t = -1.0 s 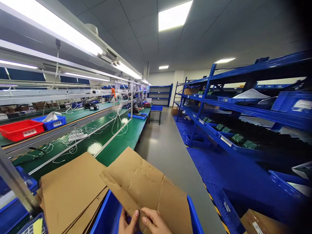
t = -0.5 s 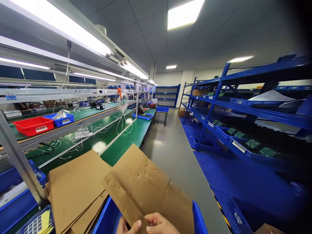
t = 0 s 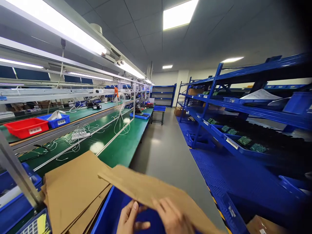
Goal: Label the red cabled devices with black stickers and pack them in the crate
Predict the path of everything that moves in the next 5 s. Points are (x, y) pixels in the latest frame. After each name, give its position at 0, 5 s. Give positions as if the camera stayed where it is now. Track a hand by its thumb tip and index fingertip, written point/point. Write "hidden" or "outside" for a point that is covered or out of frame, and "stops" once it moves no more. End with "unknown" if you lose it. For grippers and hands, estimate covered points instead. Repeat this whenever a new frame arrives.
brown cardboard sheet: (158, 194) outside
left hand: (134, 202)/(137, 200) outside
right hand: (165, 208)/(152, 201) outside

